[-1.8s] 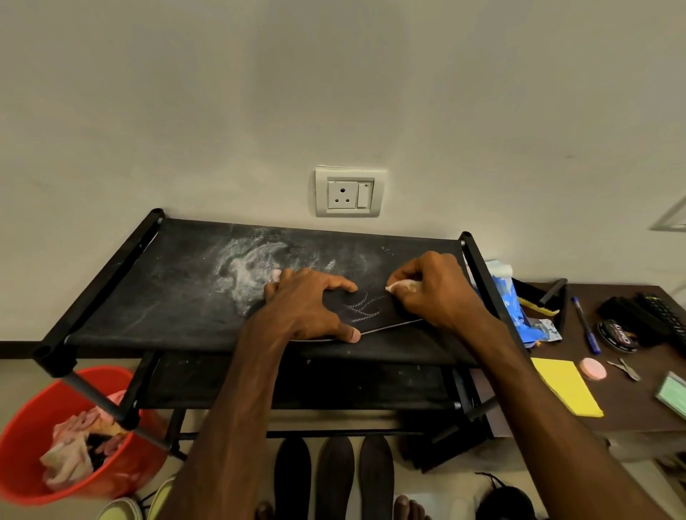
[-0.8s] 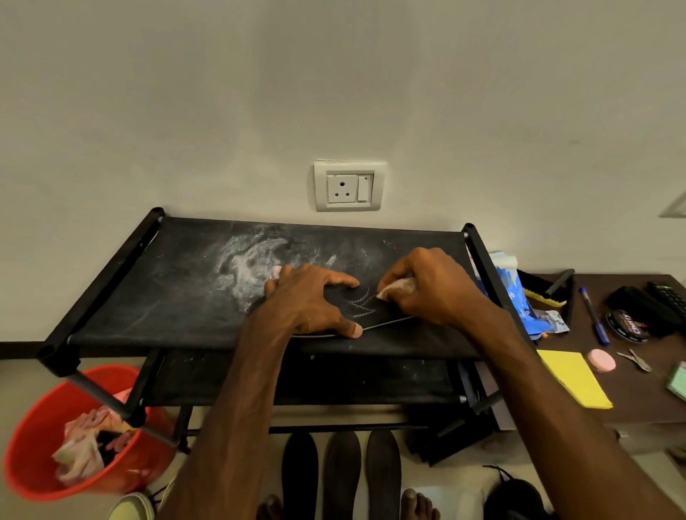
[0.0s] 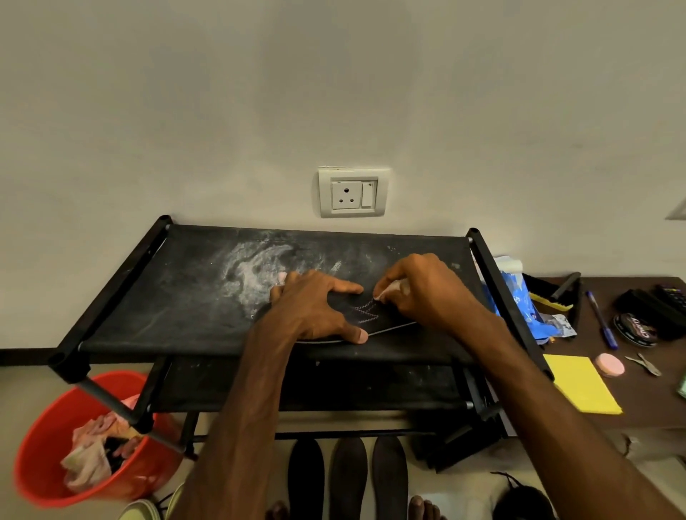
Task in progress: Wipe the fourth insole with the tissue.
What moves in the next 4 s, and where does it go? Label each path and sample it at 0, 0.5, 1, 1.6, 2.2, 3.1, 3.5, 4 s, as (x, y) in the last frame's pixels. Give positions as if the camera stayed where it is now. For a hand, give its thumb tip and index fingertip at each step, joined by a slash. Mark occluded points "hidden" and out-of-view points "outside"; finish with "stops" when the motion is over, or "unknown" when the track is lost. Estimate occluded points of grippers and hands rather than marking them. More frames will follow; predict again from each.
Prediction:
crumpled pinkish-white tissue: (391, 288) (388, 285) (391, 287) (383, 289) (387, 303) (378, 313) (364, 291) (360, 291)
left hand: (372, 336)/(364, 282) (369, 335)/(363, 283) (370, 337)/(365, 283) (368, 336)/(361, 285) (368, 336)/(360, 284) (371, 339)/(360, 285) (368, 339)/(349, 277) (370, 337)/(347, 275)
right hand: (387, 295)/(374, 296) (387, 291)/(374, 289) (381, 291)/(371, 286) (377, 293)/(366, 290) (374, 313)/(363, 308) (367, 328)/(353, 327) (354, 301)/(340, 296) (349, 298)/(336, 293)

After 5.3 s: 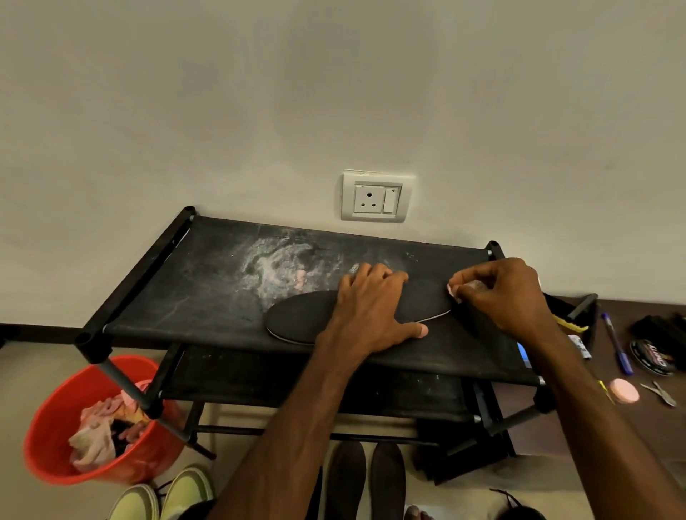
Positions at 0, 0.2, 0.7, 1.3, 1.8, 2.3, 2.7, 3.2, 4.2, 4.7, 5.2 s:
black insole: (360, 312) (342, 318) (340, 319) (339, 318) (343, 318) (343, 318) (343, 317) (343, 318) (356, 314) stops
crumpled pinkish-white tissue: (465, 287) (463, 299) (451, 299) (454, 327) (442, 315) (428, 295) (434, 323) (421, 309) (415, 303) (412, 284) (413, 316)
left hand: (430, 325)/(408, 273) (410, 332)/(401, 288) (440, 332)/(414, 286) (436, 335)/(412, 288) (427, 336)/(409, 289) (426, 337)/(410, 292) (425, 340)/(401, 286) (430, 340)/(395, 267) (397, 333)/(373, 289) (402, 336)/(374, 294) (401, 338)/(373, 294)
right hand: (462, 285)/(454, 285) (456, 300)/(452, 293) (446, 303)/(436, 294) (446, 328)/(441, 321) (432, 319)/(427, 316) (423, 295)/(414, 291) (427, 330)/(416, 326) (410, 315)/(406, 310) (407, 308)/(398, 305) (408, 286)/(401, 282) (403, 325)/(394, 322)

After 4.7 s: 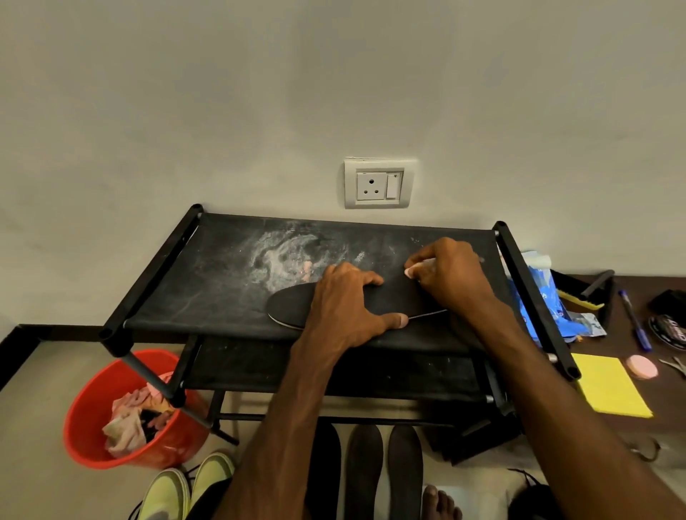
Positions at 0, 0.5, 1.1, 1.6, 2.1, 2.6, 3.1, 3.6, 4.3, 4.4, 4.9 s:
black insole: (364, 301) (366, 301) (366, 301) (367, 301) (367, 301) (366, 303) (358, 300) (380, 299) stops
crumpled pinkish-white tissue: (418, 268) (419, 300) (406, 290) (394, 275) (401, 298) (395, 303) (400, 299) (416, 276) (417, 302) (410, 284) (405, 307)
left hand: (408, 319)/(380, 280) (407, 321)/(379, 280) (393, 320)/(374, 273) (395, 320)/(375, 273) (395, 321)/(372, 266) (393, 322)/(362, 249) (365, 324)/(336, 266) (385, 324)/(361, 273) stops
right hand: (414, 271)/(406, 267) (409, 309)/(400, 306) (406, 293)/(393, 292) (397, 277)/(386, 275) (390, 305)/(382, 301) (395, 308)/(380, 307) (384, 305)/(384, 305) (414, 279)/(404, 278) (401, 312)/(397, 307) (396, 289)/(395, 286) (394, 316)/(386, 312)

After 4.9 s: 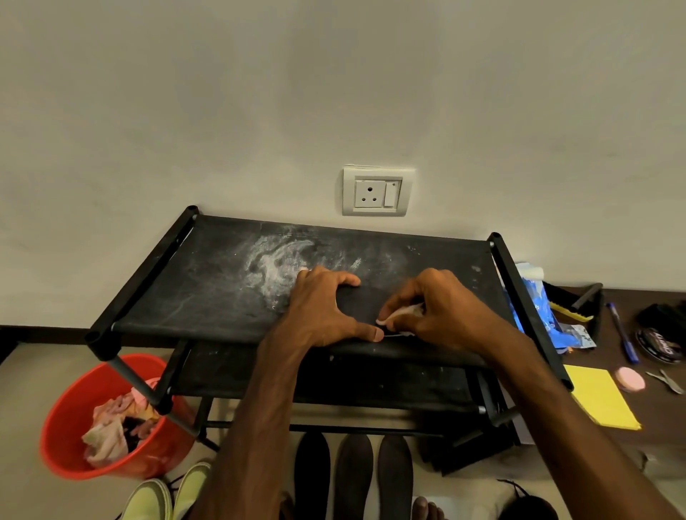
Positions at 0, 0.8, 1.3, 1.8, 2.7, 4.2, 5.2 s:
black insole: (375, 309) (378, 309) (380, 310) (381, 309) (390, 311) stops
crumpled pinkish-white tissue: (401, 316) (394, 316) (383, 297) (387, 280) (394, 291) (337, 290) (319, 296)
left hand: (382, 336)/(358, 280) (381, 336)/(359, 278) (381, 334)/(359, 279) (380, 334)/(358, 278) (338, 331)/(324, 282) (341, 333)/(317, 276) (329, 329)/(315, 287)
right hand: (391, 325)/(382, 321) (380, 322)/(376, 320) (380, 303)/(368, 302) (387, 284)/(377, 282) (395, 297)/(380, 293) (336, 294)/(326, 293) (313, 307)/(299, 305)

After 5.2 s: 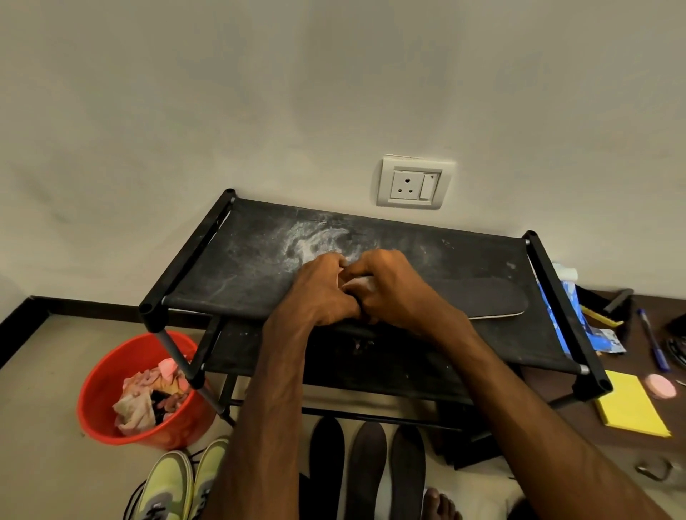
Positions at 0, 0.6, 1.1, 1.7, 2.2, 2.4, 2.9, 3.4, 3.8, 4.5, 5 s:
crumpled pinkish-white tissue: (357, 283) (357, 287) (410, 309) (400, 305) (505, 318) (484, 302) (473, 314) (516, 309) (516, 278) (475, 280) (512, 293)
left hand: (366, 316)/(352, 274) (376, 321)/(366, 281) (377, 320)/(365, 268) (399, 314)/(400, 272) (388, 310)/(401, 273) (438, 315)/(425, 264) (448, 319)/(435, 271) (448, 318)/(434, 272) (448, 319)/(436, 273) (446, 321)/(421, 273) (444, 320)/(420, 271)
right hand: (350, 293)/(337, 291) (361, 296)/(338, 292) (418, 306)/(397, 315) (414, 302)/(391, 308) (509, 311)/(498, 318) (496, 307)/(478, 303) (461, 323)/(461, 315) (510, 310)/(504, 306) (513, 281)/(507, 278) (476, 281)/(463, 273) (514, 288)/(529, 286)

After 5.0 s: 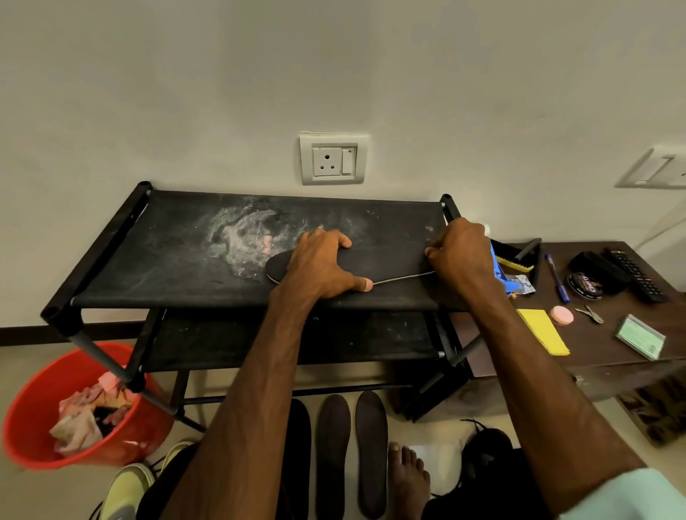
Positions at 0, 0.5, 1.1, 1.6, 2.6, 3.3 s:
black insole: (357, 264) (358, 263) (357, 261) (360, 261) (372, 268) (324, 359)
crumpled pinkish-white tissue: (432, 252) (395, 274) (413, 255) (409, 265) (428, 258) (386, 421)
left hand: (371, 283)/(347, 242) (372, 284)/(347, 244) (372, 282)/(348, 243) (365, 285)/(325, 233) (338, 281)/(302, 251) (284, 371)/(304, 377)
right hand: (432, 247)/(446, 244) (398, 266)/(400, 270) (413, 262)/(410, 251) (404, 261)/(404, 264) (420, 252)/(426, 247) (382, 428)/(380, 413)

